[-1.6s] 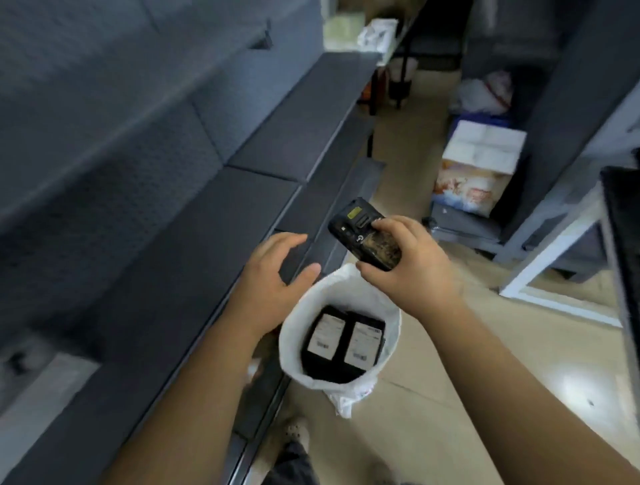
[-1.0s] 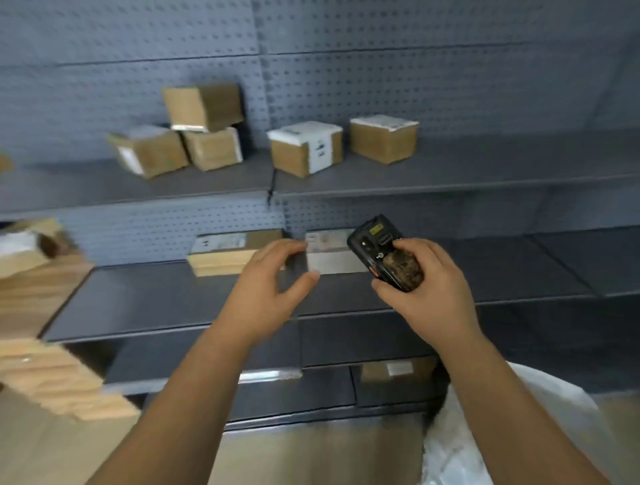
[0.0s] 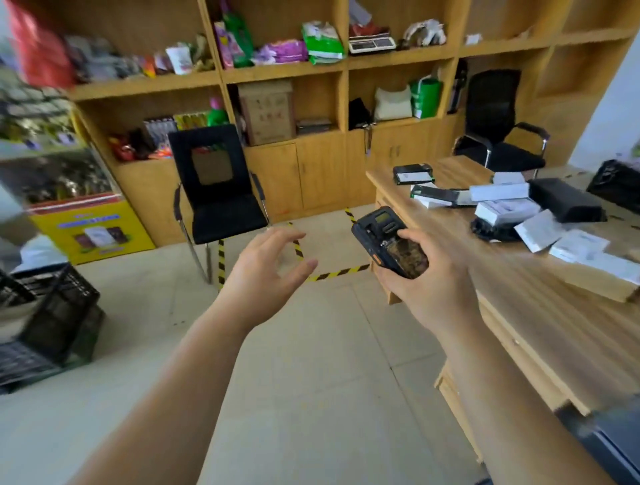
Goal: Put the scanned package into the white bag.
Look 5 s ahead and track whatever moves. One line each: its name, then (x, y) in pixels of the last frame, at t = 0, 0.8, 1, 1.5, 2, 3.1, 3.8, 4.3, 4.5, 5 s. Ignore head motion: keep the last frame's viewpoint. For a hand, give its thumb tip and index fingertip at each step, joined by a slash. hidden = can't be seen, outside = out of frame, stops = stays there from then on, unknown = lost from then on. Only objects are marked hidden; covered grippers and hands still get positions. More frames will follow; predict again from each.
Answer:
black handheld barcode scanner: (390, 243) (455, 160) (488, 165) (517, 172) (511, 184) (516, 171) (533, 113) (528, 113) (522, 113) (516, 106)
white box with orange-marked label: (499, 192) (499, 192) (499, 192) (499, 192) (498, 193) (485, 177) (525, 106) (518, 110) (506, 108) (485, 105)
left hand: (314, 258)/(307, 229) (413, 148)/(416, 140) (445, 150)/(448, 144) (476, 166)/(480, 161) (484, 190)/(490, 183) (483, 168)/(485, 166) (509, 114)/(509, 102) (502, 117)/(502, 106) (492, 113)/(492, 104) (478, 101)/(477, 109)
right hand: (375, 269)/(397, 231) (442, 171)/(463, 157) (472, 175)/(496, 162) (503, 177)/(527, 170) (497, 187)/(518, 184) (503, 174)/(524, 171) (521, 120)/(540, 111) (514, 121)/(533, 115) (509, 120)/(527, 114) (502, 114)/(521, 105)

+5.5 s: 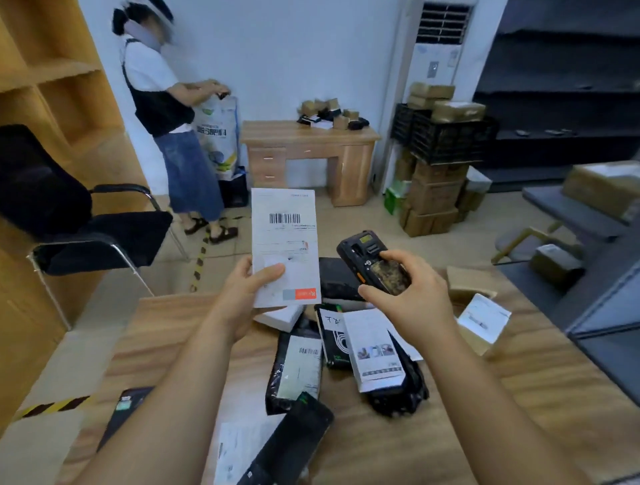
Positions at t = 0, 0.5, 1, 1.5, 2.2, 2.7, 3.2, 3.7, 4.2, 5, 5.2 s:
black handheld barcode scanner: (372, 263) outside hidden hidden hidden outside outside outside outside outside outside
white box with orange-marked label: (285, 247) (566, 329) hidden outside outside outside outside outside outside outside outside
left hand: (289, 269)/(276, 254) (562, 355)/(536, 324) unknown
right hand: (362, 287)/(379, 254) outside unknown

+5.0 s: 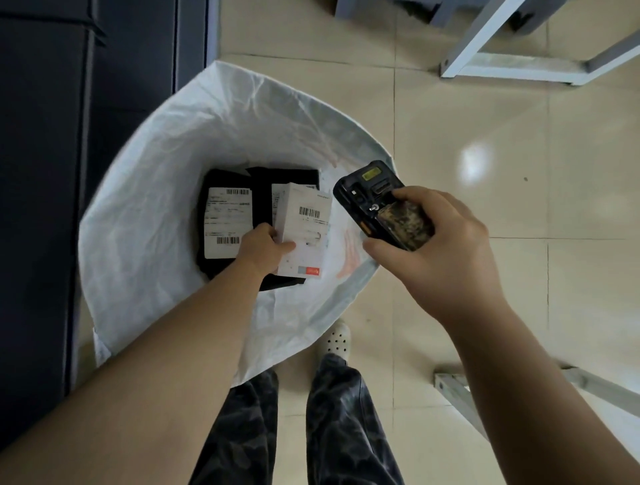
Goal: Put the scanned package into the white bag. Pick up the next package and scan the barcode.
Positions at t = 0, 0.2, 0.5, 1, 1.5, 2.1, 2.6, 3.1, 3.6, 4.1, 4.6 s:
left hand: (292, 242)/(278, 238) (284, 237)/(282, 240) (289, 239)/(292, 235) outside unknown

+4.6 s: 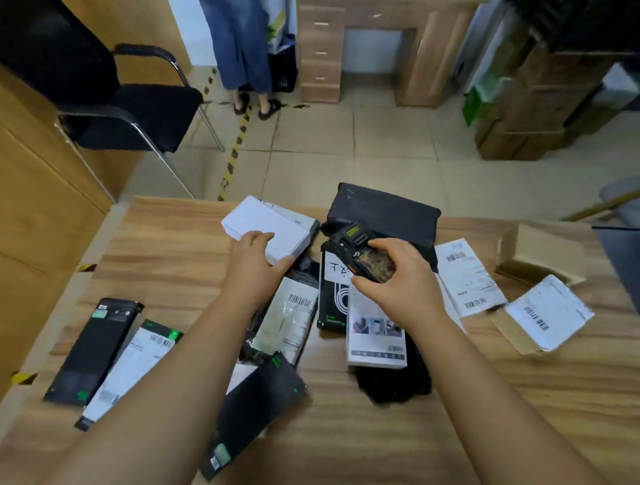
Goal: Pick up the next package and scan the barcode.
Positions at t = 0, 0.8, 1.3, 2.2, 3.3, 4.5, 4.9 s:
black handheld barcode scanner: (360, 253) (342, 250) (347, 254) (317, 245) (501, 268) (338, 308) hidden
white box with bold-lettered label: (265, 228) (263, 222) (245, 236) (226, 220) (267, 140) (166, 182) outside
left hand: (289, 254)/(268, 232) (301, 247)/(286, 211) (263, 265)/(248, 246) (220, 245)/(194, 223) (281, 216)/(237, 174) (128, 254)/(151, 207) outside/(595, 478)
right hand: (356, 277)/(369, 242) (333, 269)/(347, 240) (341, 273)/(353, 244) (308, 268)/(322, 234) (499, 322)/(500, 241) (300, 357)/(357, 286) unknown

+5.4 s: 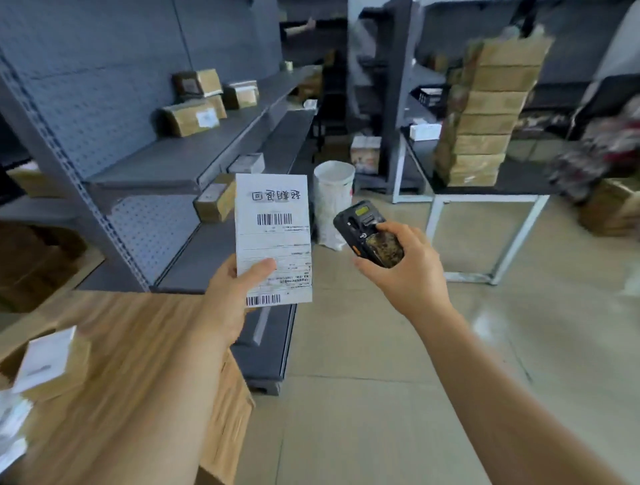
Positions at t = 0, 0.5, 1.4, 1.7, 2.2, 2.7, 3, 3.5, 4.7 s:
black handheld barcode scanner: (368, 235) (379, 169) (387, 116) (368, 115) (360, 121) (351, 145) (344, 160) (346, 168) (342, 149)
white box with bold-lettered label: (273, 240) (322, 171) (355, 117) (338, 116) (338, 122) (333, 150) (329, 167) (327, 185) (324, 195)
left hand: (281, 266)/(273, 253) (323, 186)/(318, 181) (354, 125)/(351, 123) (337, 124)/(334, 123) (337, 127)/(335, 127) (334, 152)/(331, 154) (329, 168)/(325, 171) (328, 186)/(323, 189) (328, 157)/(326, 157)
right hand: (357, 257)/(377, 224) (372, 182)/(384, 164) (383, 124)/(389, 114) (365, 122)/(370, 113) (358, 126)/(362, 119) (350, 148)/(353, 145) (344, 162)/(346, 160) (345, 170)/(348, 167) (340, 152)/(343, 148)

